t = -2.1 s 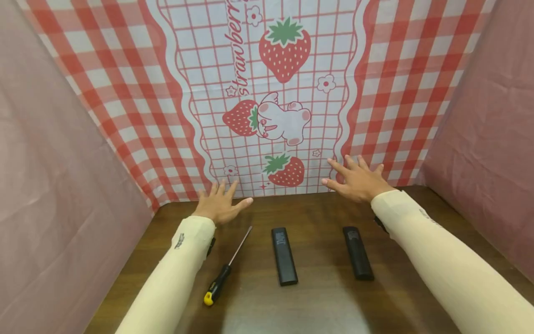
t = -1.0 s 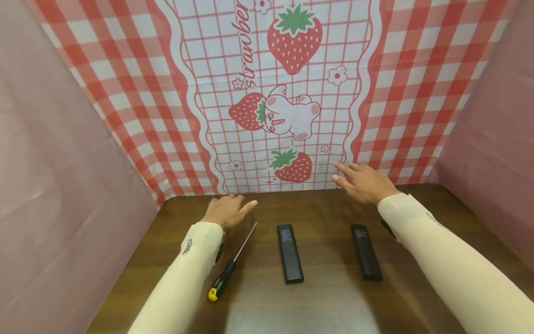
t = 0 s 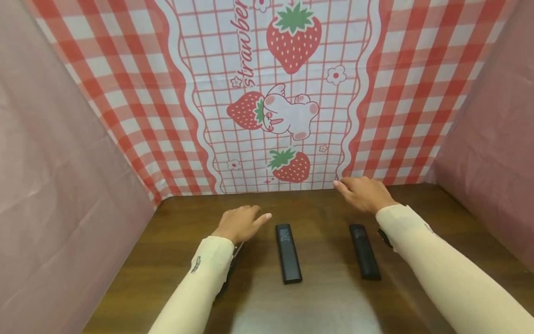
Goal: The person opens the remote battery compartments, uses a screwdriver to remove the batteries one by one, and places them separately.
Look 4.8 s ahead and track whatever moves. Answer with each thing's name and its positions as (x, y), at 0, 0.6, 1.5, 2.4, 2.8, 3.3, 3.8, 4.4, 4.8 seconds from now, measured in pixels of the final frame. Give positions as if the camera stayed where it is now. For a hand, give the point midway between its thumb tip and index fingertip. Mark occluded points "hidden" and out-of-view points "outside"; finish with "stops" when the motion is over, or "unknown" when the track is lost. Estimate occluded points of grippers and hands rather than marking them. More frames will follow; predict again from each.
left hand: (271, 211) (280, 220) (286, 230) (298, 237) (302, 238) (312, 242) (325, 248) (337, 256) (345, 257)
right hand: (340, 183) (347, 197) (340, 210) (345, 218) (354, 221) (355, 228) (358, 232) (365, 232) (366, 236)

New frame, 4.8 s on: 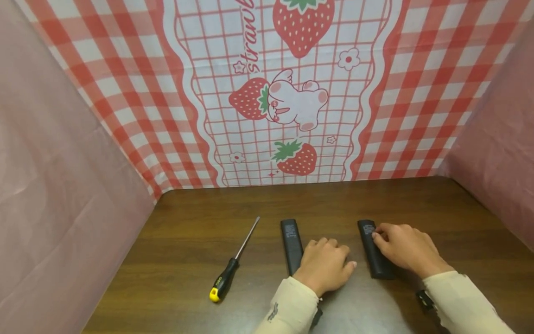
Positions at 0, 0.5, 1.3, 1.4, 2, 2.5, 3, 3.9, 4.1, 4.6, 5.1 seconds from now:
black remote control: (373, 250) (373, 250) (373, 250) (373, 250) (371, 249) (371, 249) (371, 250) (368, 238) (367, 236) (361, 236) (354, 232)
left hand: (355, 257) (367, 257) (367, 257) (366, 257) (367, 256) (368, 256) (373, 258) (356, 246) (355, 241) (349, 224) (350, 226)
right hand: (377, 233) (379, 237) (375, 245) (375, 245) (370, 240) (370, 241) (372, 241) (364, 229) (365, 227) (358, 227) (352, 224)

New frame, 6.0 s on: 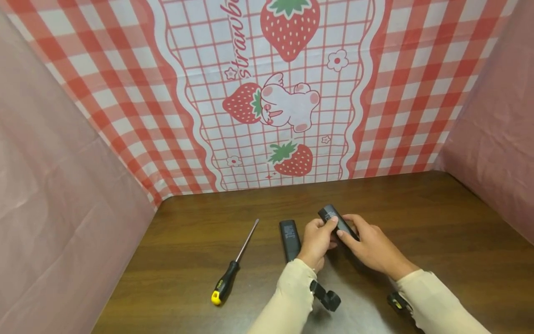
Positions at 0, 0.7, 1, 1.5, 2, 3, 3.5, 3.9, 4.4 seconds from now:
left hand: (340, 221) (337, 217) (337, 215) (337, 211) (339, 206) (336, 205) stops

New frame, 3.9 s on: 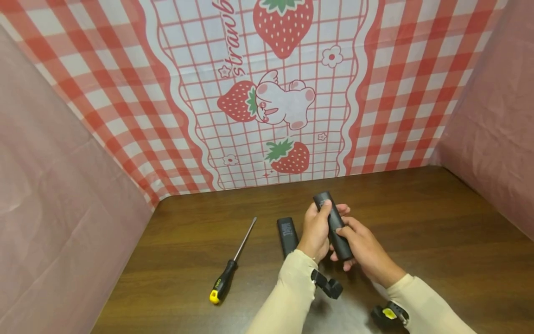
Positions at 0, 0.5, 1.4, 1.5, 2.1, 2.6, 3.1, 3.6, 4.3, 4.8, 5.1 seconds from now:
black battery cover: (341, 246) (339, 245) (336, 244) (336, 244) (336, 241) (338, 242) (338, 243) (338, 241) (339, 241) (336, 239) (335, 236)
left hand: (335, 199) (333, 200) (328, 199) (328, 200) (330, 199) (331, 199) (330, 200) (330, 197) (330, 196) (324, 197) (321, 197)

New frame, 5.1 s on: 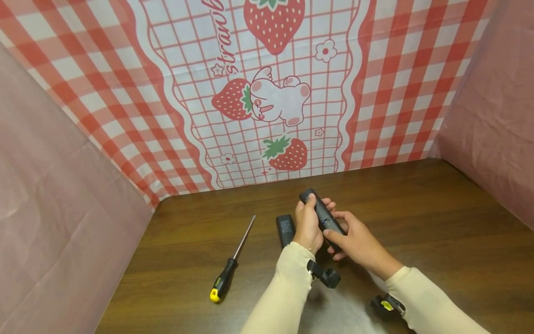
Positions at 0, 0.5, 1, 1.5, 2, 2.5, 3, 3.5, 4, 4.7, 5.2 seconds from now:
black battery cover: (333, 232) (333, 232) (331, 231) (333, 232) (332, 231) (335, 231) (342, 229) (344, 230) (352, 229) (365, 234) (376, 239)
right hand: (332, 222) (331, 224) (330, 225) (333, 226) (332, 226) (336, 223) (341, 222) (343, 222) (350, 222) (363, 228) (375, 235)

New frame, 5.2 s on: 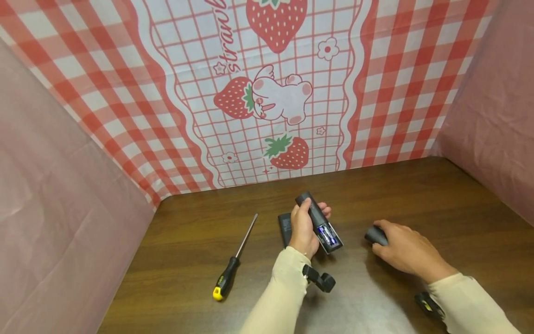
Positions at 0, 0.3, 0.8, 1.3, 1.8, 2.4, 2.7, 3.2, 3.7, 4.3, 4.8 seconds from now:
black remote control: (320, 223) (319, 222) (321, 223) (321, 225) (321, 225) (324, 227) (326, 227) (324, 229) (325, 230) (327, 231) (329, 233)
black battery cover: (378, 238) (383, 240) (389, 243) (390, 244) (390, 245) (392, 246) (392, 244) (392, 244) hidden hidden hidden
left hand: (315, 198) (315, 197) (317, 199) (318, 200) (318, 200) (321, 201) (323, 201) (323, 203) (323, 204) (326, 205) (329, 206)
right hand: (377, 234) (383, 237) (391, 240) (393, 243) (391, 243) (390, 236) (390, 234) (381, 230) (369, 233) (357, 233) (353, 234)

